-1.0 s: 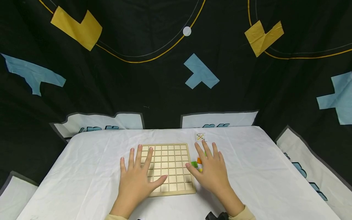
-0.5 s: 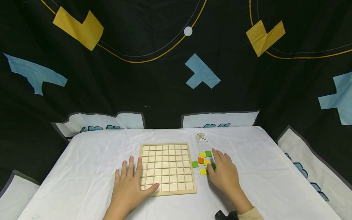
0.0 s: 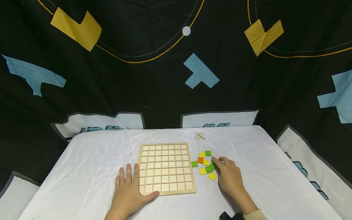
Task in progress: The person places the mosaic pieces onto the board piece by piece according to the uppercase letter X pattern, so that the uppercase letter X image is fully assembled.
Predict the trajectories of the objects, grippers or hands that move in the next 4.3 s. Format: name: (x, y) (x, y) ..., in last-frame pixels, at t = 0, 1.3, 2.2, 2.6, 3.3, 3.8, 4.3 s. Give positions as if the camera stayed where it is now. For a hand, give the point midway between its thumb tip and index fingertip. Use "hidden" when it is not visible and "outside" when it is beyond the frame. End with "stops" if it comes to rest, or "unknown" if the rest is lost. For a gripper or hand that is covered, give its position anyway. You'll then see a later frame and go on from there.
green square tile: (212, 166) (185, 159) (152, 153) stops
right hand: (210, 162) (182, 158) (150, 153) (149, 151) (153, 152) (190, 147) (201, 153)

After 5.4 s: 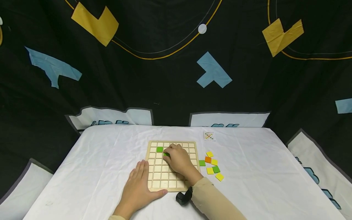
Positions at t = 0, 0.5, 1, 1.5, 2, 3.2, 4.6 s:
orange square tile: (208, 159) (208, 159) (208, 159) (208, 159) (208, 159) (208, 159) (177, 160)
right hand: (160, 154) (159, 154) (160, 155) (160, 155) (162, 155) (203, 159) (171, 159)

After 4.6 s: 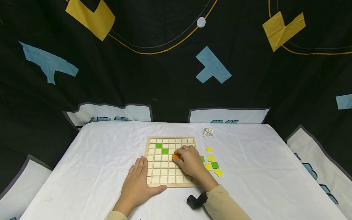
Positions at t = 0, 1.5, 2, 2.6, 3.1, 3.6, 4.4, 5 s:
green square tile: (202, 159) (202, 158) (202, 156) (181, 162) stops
right hand: (170, 156) (194, 156) (194, 154) (175, 161) (173, 162) (174, 161) (198, 158) (210, 163)

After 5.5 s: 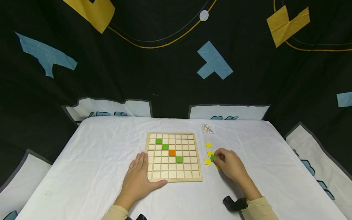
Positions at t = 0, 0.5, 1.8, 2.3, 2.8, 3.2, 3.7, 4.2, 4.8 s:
green square tile: (213, 158) (194, 162) (187, 166) stops
yellow square tile: (209, 145) (209, 145) (209, 145) (209, 145) (210, 146) (208, 145) (190, 141) (184, 141) (184, 142)
right hand: (209, 157) (190, 161) (188, 158) (202, 145) (205, 146) (204, 146) (187, 140) (179, 141) (179, 140)

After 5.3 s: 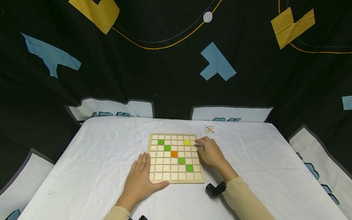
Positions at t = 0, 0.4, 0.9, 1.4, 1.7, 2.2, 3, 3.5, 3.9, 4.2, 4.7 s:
yellow square tile: hidden hidden (206, 158) (183, 149) stops
right hand: (192, 144) (201, 157) (199, 158) (179, 150) (176, 149) (175, 148) (180, 147) (200, 150) (204, 154) stops

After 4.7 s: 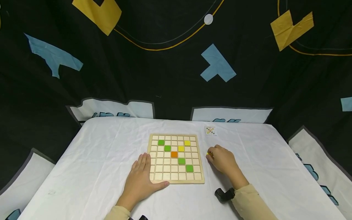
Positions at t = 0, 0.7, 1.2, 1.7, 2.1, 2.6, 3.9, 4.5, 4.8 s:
yellow square tile: (208, 153) (184, 158) (165, 162) (165, 161) (165, 161) stops
yellow square tile: (222, 169) (222, 169) (222, 169) (222, 169) (222, 169) (222, 169) (222, 168) (204, 163) (176, 164)
right hand: (203, 154) (173, 159) (162, 164) (162, 161) (162, 161) (162, 161) (214, 168) (197, 163) (170, 164)

